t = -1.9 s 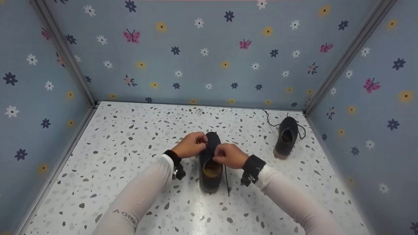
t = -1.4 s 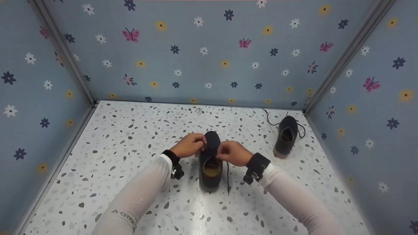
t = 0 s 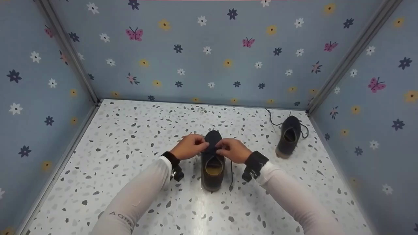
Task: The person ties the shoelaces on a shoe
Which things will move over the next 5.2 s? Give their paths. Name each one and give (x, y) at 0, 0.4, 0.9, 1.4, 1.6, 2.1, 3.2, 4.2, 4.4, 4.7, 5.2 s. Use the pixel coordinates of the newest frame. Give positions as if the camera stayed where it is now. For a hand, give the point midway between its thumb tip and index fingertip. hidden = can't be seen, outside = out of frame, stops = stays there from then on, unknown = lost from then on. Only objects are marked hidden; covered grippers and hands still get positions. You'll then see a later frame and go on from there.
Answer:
left hand: (202, 143) (202, 145) (205, 156) (207, 160) (207, 160) (209, 163) (203, 143) (209, 145) stops

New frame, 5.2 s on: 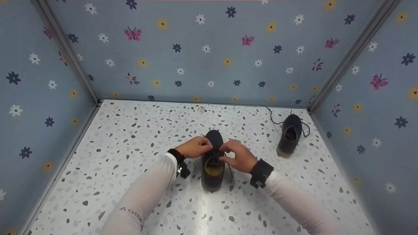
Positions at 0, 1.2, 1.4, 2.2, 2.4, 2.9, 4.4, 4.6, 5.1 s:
left hand: (207, 146) (204, 143) (201, 144) (198, 146) (199, 148) (199, 148) (188, 150) stops
right hand: (215, 151) (225, 147) (228, 147) (229, 147) (229, 147) (229, 147) (236, 146) (236, 147) (236, 150)

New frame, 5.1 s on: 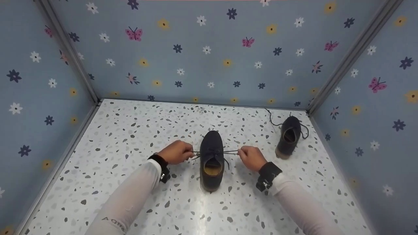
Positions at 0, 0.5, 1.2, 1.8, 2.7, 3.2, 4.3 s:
dark navy lace-up shoe: (212, 161) (212, 160) (212, 160) (180, 145) (165, 140) stops
dark navy lace-up shoe: (289, 136) (289, 136) (289, 136) (289, 136) (291, 134) (284, 134) (226, 148)
left hand: (188, 153) (193, 150) (200, 155) (168, 140) (152, 137) (155, 134) (209, 140)
right hand: (235, 151) (232, 154) (236, 144) (259, 134) (278, 138) (276, 139) (227, 164)

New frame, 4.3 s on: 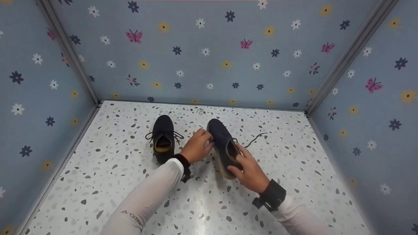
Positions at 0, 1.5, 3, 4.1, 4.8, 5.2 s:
dark navy lace-up shoe: (225, 147) (217, 166) stops
left hand: (208, 140) (196, 139) (196, 139) (200, 136) (217, 135) (223, 140)
right hand: (226, 163) (235, 152) (242, 151) (238, 136) (230, 118) (225, 114)

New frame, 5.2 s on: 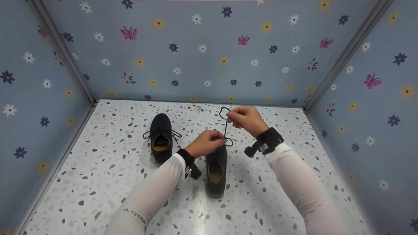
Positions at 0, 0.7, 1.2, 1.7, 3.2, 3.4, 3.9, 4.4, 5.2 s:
left hand: (221, 138) (215, 138) (213, 138) (212, 138) (205, 144) (203, 146) (202, 148) stops
right hand: (222, 112) (227, 127) (223, 146) (230, 146) (213, 159) (216, 159) (218, 144) (213, 150) (217, 141)

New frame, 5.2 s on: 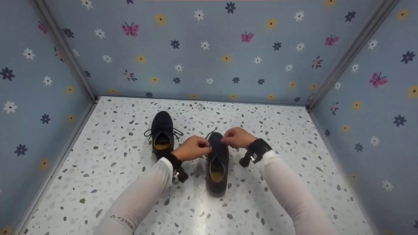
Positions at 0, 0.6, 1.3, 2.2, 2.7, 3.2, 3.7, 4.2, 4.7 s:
left hand: (205, 148) (211, 139) (207, 132) (202, 130) (198, 135) (196, 138) stops
right hand: (219, 139) (248, 117) (249, 119) (252, 123) (258, 126) (255, 132) (248, 134) (246, 143) (246, 161)

